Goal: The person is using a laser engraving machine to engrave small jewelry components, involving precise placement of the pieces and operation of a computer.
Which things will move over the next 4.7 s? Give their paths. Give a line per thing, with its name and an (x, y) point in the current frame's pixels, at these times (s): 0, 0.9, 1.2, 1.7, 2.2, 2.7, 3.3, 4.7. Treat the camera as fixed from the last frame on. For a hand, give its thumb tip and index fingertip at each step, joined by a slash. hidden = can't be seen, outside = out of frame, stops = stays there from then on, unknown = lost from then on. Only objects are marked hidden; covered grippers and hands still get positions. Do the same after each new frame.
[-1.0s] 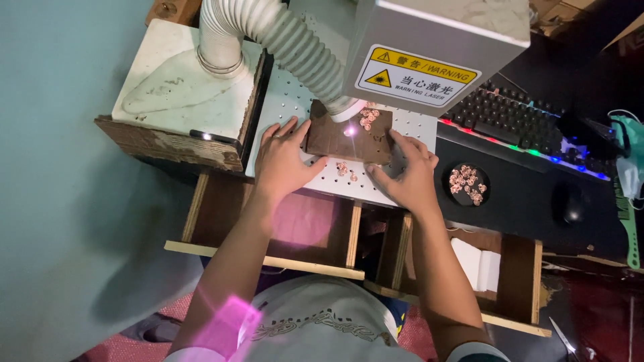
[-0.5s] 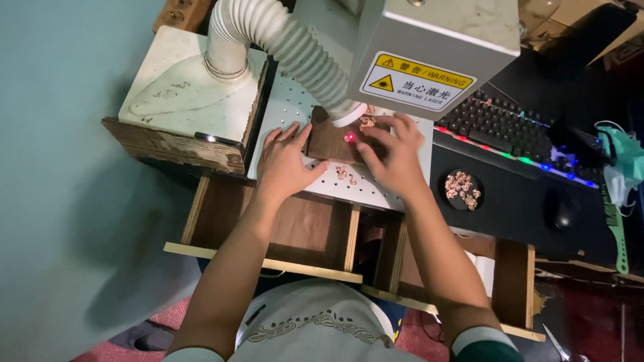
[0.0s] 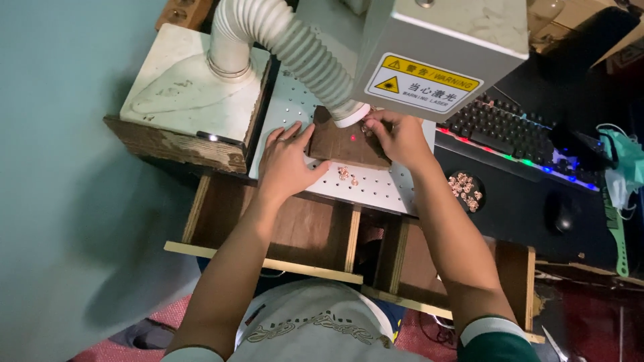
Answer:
small copper jewelry piece: (354, 181) (354, 181) (354, 181) (351, 177) (354, 139) stops
right hand: (367, 124)/(365, 122) (359, 95)/(371, 88) (373, 128)/(375, 126) (354, 179)/(346, 176) (362, 151)/(357, 148) (352, 135)/(353, 133) (356, 142)/(352, 140) (374, 163)/(386, 132)

